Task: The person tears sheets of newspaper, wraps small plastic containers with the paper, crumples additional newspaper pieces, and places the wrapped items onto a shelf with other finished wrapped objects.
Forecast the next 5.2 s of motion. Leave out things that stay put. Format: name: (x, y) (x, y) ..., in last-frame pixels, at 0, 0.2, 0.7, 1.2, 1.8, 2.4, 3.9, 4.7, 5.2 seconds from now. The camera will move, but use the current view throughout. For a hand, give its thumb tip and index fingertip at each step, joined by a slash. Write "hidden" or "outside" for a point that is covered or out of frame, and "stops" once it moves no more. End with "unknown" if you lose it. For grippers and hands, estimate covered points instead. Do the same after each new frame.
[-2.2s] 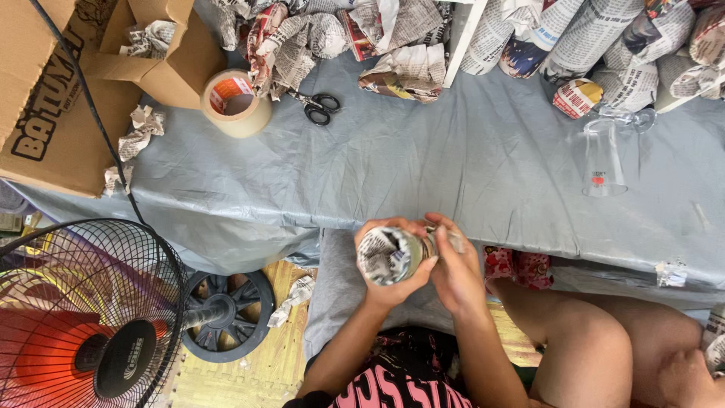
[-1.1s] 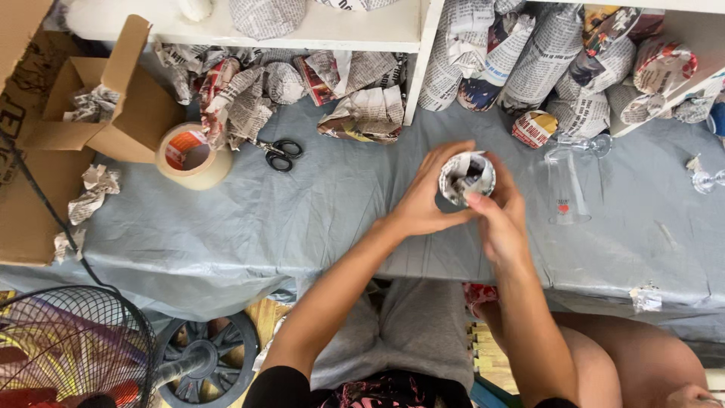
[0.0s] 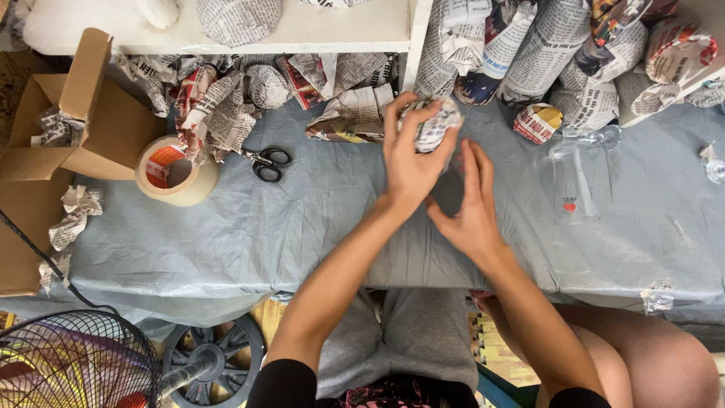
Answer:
newspaper-wrapped cup with green and blue print: (431, 125) (451, 110) (451, 92) (446, 85) (436, 101) stops
newspaper sheet with pink and yellow photos: (351, 116) (351, 116) (351, 116) (351, 116) (351, 116) (367, 131) (384, 192) (381, 118) (360, 97)
left hand: (454, 131)/(435, 110) (482, 115)/(454, 95) (470, 108)/(457, 74) (446, 116)/(438, 74) (405, 156)/(408, 132) (364, 176)/(362, 166) (374, 172)/(385, 167) (357, 134)/(361, 131) (307, 113)/(314, 96)
right hand: (427, 205)/(464, 143) (425, 195)/(466, 141) (437, 139)/(473, 94) (444, 117)/(469, 67) (432, 136)/(481, 91) (386, 186)/(383, 167) (416, 164)/(419, 139) (390, 156)/(400, 132) (310, 60)/(312, 43)

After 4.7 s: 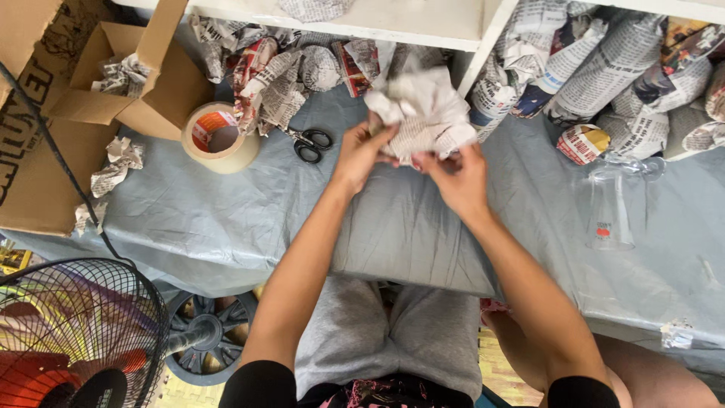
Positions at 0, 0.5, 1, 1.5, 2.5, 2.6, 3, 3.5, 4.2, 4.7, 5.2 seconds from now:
newspaper sheet with pink and yellow photos: (421, 116) (403, 93) (386, 72) (399, 77) (435, 197) (428, 195) (416, 205) (429, 203) (437, 197) (443, 194) (444, 197)
small clear stemmed glass: (638, 169) (638, 169) (638, 169) (638, 169) (638, 169) (638, 169) (638, 169) (638, 169) (618, 155) (613, 144) (613, 154)
left hand: (389, 129)/(393, 126) (345, 101)/(353, 85) (373, 115)/(362, 83) (377, 107)/(378, 88) (405, 217)/(403, 176) (400, 224)/(398, 185) (400, 242)/(398, 207) (380, 229)/(367, 203) (383, 225)/(373, 200) (387, 226)/(379, 201) (394, 231)/(381, 201)
right hand: (421, 155)/(435, 133) (357, 49)/(361, 32) (412, 73)/(445, 37) (400, 88)/(426, 80) (433, 264)/(426, 233) (424, 263)/(428, 231) (431, 262)/(436, 251) (483, 236)/(485, 238) (593, 154)/(609, 142) (615, 147)/(614, 139) (613, 166)/(625, 159)

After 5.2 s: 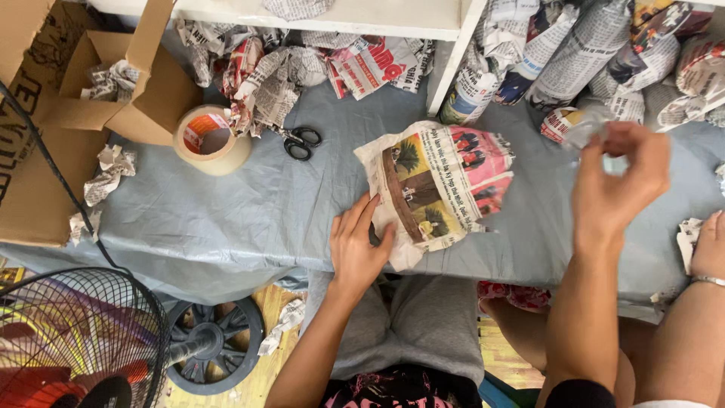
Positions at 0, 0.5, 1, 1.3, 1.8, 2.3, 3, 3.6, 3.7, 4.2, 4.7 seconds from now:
newspaper sheet with pink and yellow photos: (436, 187) (418, 190) (408, 188) (399, 185) (390, 188) (396, 187) (404, 180) (394, 191) stops
small clear stemmed glass: (595, 134) (395, 220) (392, 230) (394, 230) hidden hidden hidden hidden hidden hidden hidden
left hand: (389, 225)/(375, 197) (390, 251)/(367, 201) (366, 261)/(382, 244) (370, 254)/(391, 234) (372, 254)/(389, 239) (391, 228)/(393, 222) (382, 230)/(384, 204) (378, 232)/(383, 222) (381, 226)/(384, 219) (385, 212)/(387, 208) (387, 234)/(389, 214)
right hand: (596, 148)/(606, 140) (419, 239)/(406, 228) (410, 244)/(403, 236) (410, 242)/(407, 234) (411, 242)/(405, 235) (450, 218)/(445, 209) (397, 236)/(400, 218) (410, 239)/(408, 223) (413, 235)/(410, 221) (403, 245)/(404, 227) (412, 229)/(409, 213)

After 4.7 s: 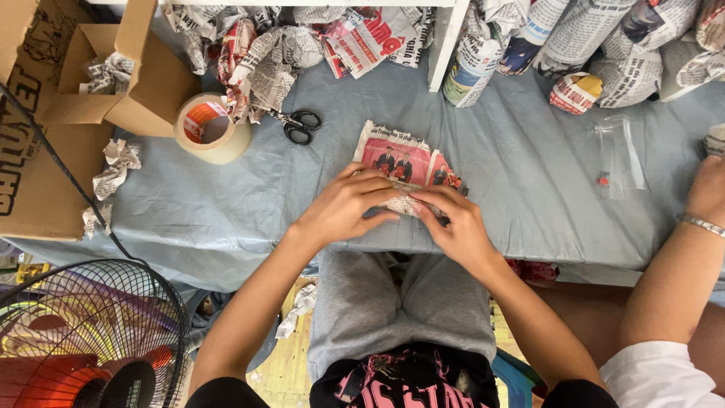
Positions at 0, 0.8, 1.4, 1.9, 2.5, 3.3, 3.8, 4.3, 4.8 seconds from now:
newspaper sheet with pink and yellow photos: (403, 172) (404, 177) (404, 195) (382, 225) (373, 266) (397, 288) (391, 300) (378, 261) (380, 252)
left hand: (393, 216)/(394, 196) (400, 180)/(396, 175) (401, 191)/(399, 185) (391, 263)/(403, 250) (395, 264)/(400, 257) (419, 286)/(414, 265) (416, 294)/(400, 241) (360, 221)/(361, 220) (365, 219)/(367, 224)
right hand: (419, 209)/(415, 194) (415, 209)/(416, 191) (414, 220)/(419, 193) (415, 247)/(418, 227) (408, 299)/(415, 276) (413, 264)/(407, 251) (419, 272)/(404, 260) (410, 298)/(423, 266) (414, 279)/(414, 267)

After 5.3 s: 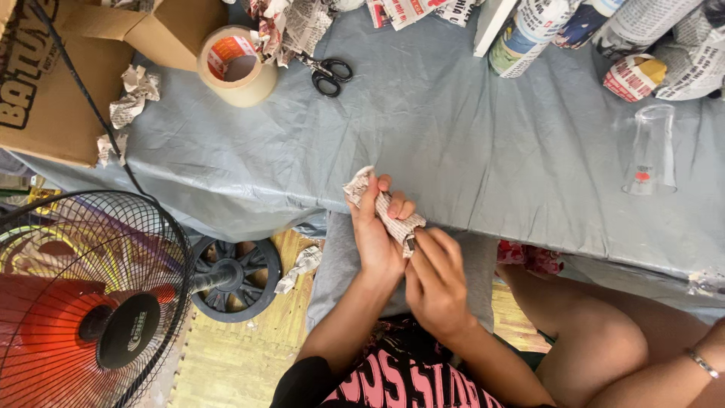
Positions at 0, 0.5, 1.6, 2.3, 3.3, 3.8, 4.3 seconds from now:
newspaper sheet with pink and yellow photos: (385, 210) (396, 206) (532, 124) (566, 33) (570, 27) stops
newspaper sheet with masthead and text columns: (410, 11) (410, 11) (410, 11) (410, 11) (410, 11) outside (428, 20)
left hand: (371, 182)/(368, 184) (344, 179)/(374, 186) (525, 139)/(518, 123) (517, 111)/(509, 76) (478, 105)/(484, 84) (390, 59)/(396, 30) (396, 45)/(395, 39)
right hand: (413, 253)/(414, 240) (418, 243)/(417, 233) (489, 182)/(524, 144) (533, 64)/(552, 68) (482, 140)/(495, 112) (470, 134)/(482, 105) (443, 155)/(459, 116)

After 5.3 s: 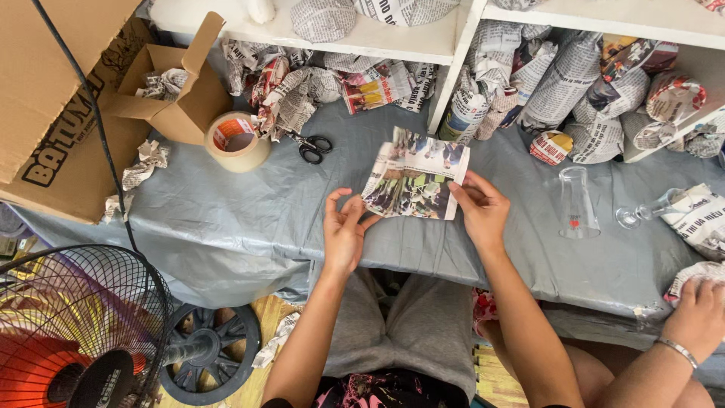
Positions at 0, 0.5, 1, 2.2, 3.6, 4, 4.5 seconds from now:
tall clear glass with red logo: (577, 203) (577, 203) (577, 203) (510, 134) (495, 136) stops
newspaper sheet with masthead and text columns: (417, 177) (435, 184) (457, 206) (432, 209) stops
small clear stemmed glass: (646, 211) (646, 211) (646, 211) (646, 211) (492, 217) (433, 234) (437, 256)
left hand: (356, 203)/(351, 192) (351, 202)/(351, 186) (420, 247)/(419, 226) (419, 293)/(417, 257) (415, 299)/(414, 260) (392, 321)/(399, 239) (386, 295)/(398, 248)
right hand: (454, 187)/(461, 173) (450, 244)/(450, 248) (464, 274)/(467, 279) (488, 142)/(532, 114) (484, 201)/(504, 204) (423, 253)/(412, 234) (425, 272)/(422, 253)

